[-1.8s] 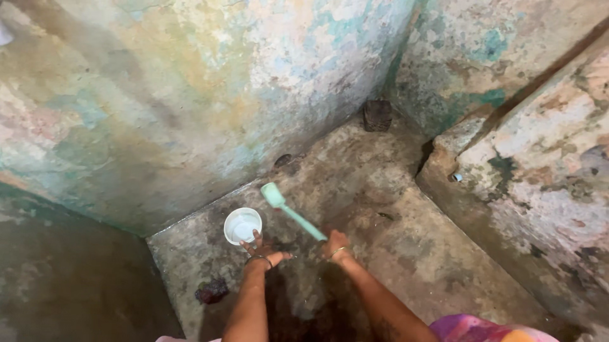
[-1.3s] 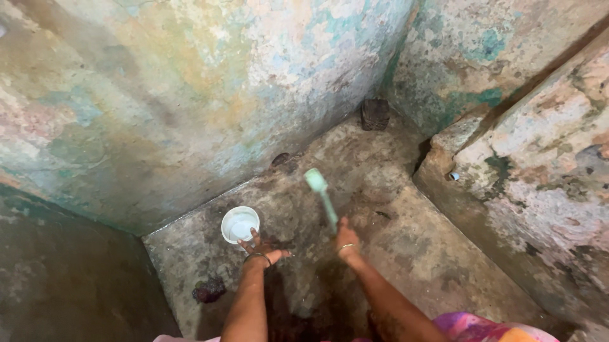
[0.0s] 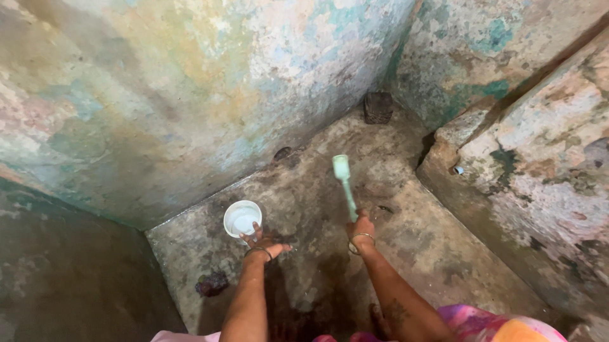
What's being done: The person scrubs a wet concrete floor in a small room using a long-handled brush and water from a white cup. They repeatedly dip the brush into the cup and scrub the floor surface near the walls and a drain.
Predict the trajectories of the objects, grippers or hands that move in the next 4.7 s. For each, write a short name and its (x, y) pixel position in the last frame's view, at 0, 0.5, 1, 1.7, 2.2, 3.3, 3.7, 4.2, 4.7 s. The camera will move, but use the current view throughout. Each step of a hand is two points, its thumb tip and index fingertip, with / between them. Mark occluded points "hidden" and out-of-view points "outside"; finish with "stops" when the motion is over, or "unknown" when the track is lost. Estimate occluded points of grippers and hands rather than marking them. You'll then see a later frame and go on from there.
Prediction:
mint-green long-handled brush: (346, 188) (298, 203) (310, 199) (323, 193) (346, 186) (295, 205) (349, 186) (289, 204) (354, 164)
left hand: (291, 250)/(277, 236) (290, 250)/(279, 236) (290, 249)/(274, 237) (291, 246)/(271, 235) (290, 247)/(270, 231) (291, 249)/(275, 234) (290, 249)/(274, 235) (290, 246)/(264, 221) (268, 226)/(237, 200)
right hand: (349, 221)/(355, 212) (320, 233)/(322, 220) (328, 228)/(327, 219) (336, 226)/(338, 215) (351, 221)/(357, 211) (319, 238)/(318, 225) (353, 220)/(359, 210) (317, 232)/(317, 220) (357, 193)/(364, 185)

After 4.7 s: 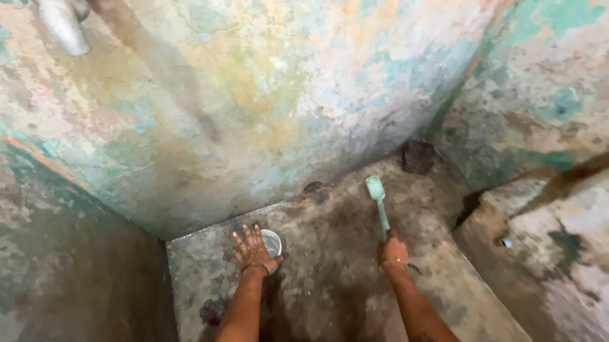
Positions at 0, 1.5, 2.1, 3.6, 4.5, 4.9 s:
mint-green long-handled brush: (381, 208) (347, 223) (374, 217) (345, 226) (366, 221) (306, 242)
right hand: (379, 240)/(388, 233) (361, 255)/(361, 267) (379, 257)/(382, 248) (366, 265)/(371, 251) (372, 264)/(375, 253) (338, 279)/(335, 265)

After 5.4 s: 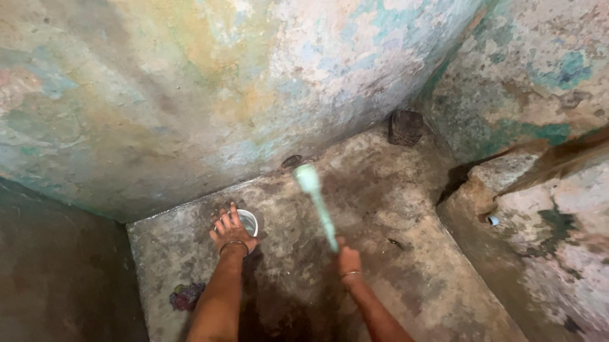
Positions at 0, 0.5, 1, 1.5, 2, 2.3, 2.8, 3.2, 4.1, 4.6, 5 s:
mint-green long-handled brush: (321, 208) (349, 200) (288, 218) (304, 213) (349, 198) (296, 216) (348, 196) (286, 216) (337, 206) (288, 225) (371, 199)
left hand: (264, 241)/(230, 203) (264, 239)/(230, 203) (263, 239)/(229, 205) (263, 238)/(231, 203) (263, 240)/(231, 205) (259, 239)/(232, 202) (263, 236)/(232, 202) (263, 241)/(231, 204) (268, 226)/(232, 204) stops
right hand: (329, 249)/(336, 241) (355, 243)/(362, 230) (319, 255)/(317, 241) (322, 253)/(326, 241) (351, 237)/(360, 226) (318, 256)/(321, 242) (350, 239)/(358, 225) (321, 255)/(317, 242) (355, 245)/(359, 236) (317, 261)/(317, 245) (371, 243)/(379, 228)

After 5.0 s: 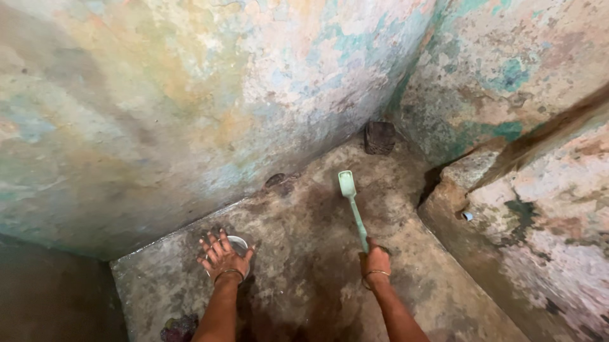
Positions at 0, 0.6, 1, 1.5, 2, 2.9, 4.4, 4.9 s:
mint-green long-handled brush: (355, 211) (313, 214) (288, 225) (335, 208) (325, 213) (346, 207) (320, 214) (323, 213)
right hand: (360, 254)/(366, 239) (344, 250)/(350, 250) (313, 256)/(313, 254) (345, 251)/(350, 250) (346, 249)/(351, 242) (355, 249)/(359, 239) (337, 253)/(336, 250) (347, 251)/(347, 243)

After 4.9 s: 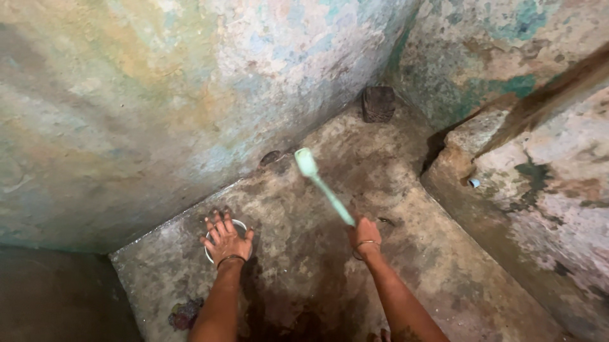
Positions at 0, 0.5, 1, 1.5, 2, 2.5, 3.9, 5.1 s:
mint-green long-handled brush: (325, 188) (280, 213) (286, 209) (339, 183) (256, 217) (226, 216) (254, 237) (234, 236)
white plastic cup: (226, 241) (226, 241) (226, 241) (226, 241) (226, 241) (226, 241) outside (347, 221)
left hand: (251, 231)/(224, 212) (251, 230)/(223, 211) (252, 229)/(225, 211) (254, 228)/(227, 210) (271, 220)/(258, 222) (218, 255)/(212, 249) (246, 257)/(244, 275) (230, 277)/(223, 280)
right hand: (351, 226)/(352, 217) (323, 240)/(319, 230) (318, 246)/(316, 233) (350, 223)/(362, 223) (277, 239)/(271, 233) (246, 278)/(233, 260) (341, 320)/(352, 319) (347, 235)/(343, 232)

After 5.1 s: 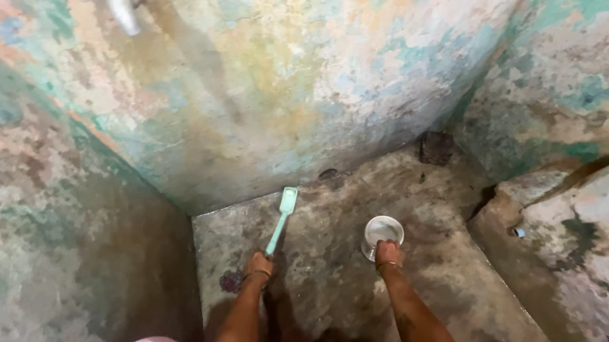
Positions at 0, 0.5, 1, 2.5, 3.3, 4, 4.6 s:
mint-green long-handled brush: (282, 221) (288, 227) (285, 235) (319, 228) (317, 225) (343, 214) (339, 216)
left hand: (271, 255)/(264, 256) (288, 257)/(287, 265) (285, 258)/(282, 266) (323, 251)/(329, 256) (316, 252)/(323, 258) (297, 270)/(287, 252) (302, 248)/(300, 234)
right hand: (381, 247)/(378, 244) (361, 249)/(365, 236) (339, 269)/(346, 267) (317, 239)/(316, 246) (317, 249)/(316, 247) (340, 244)/(350, 237) (342, 247)/(347, 237)

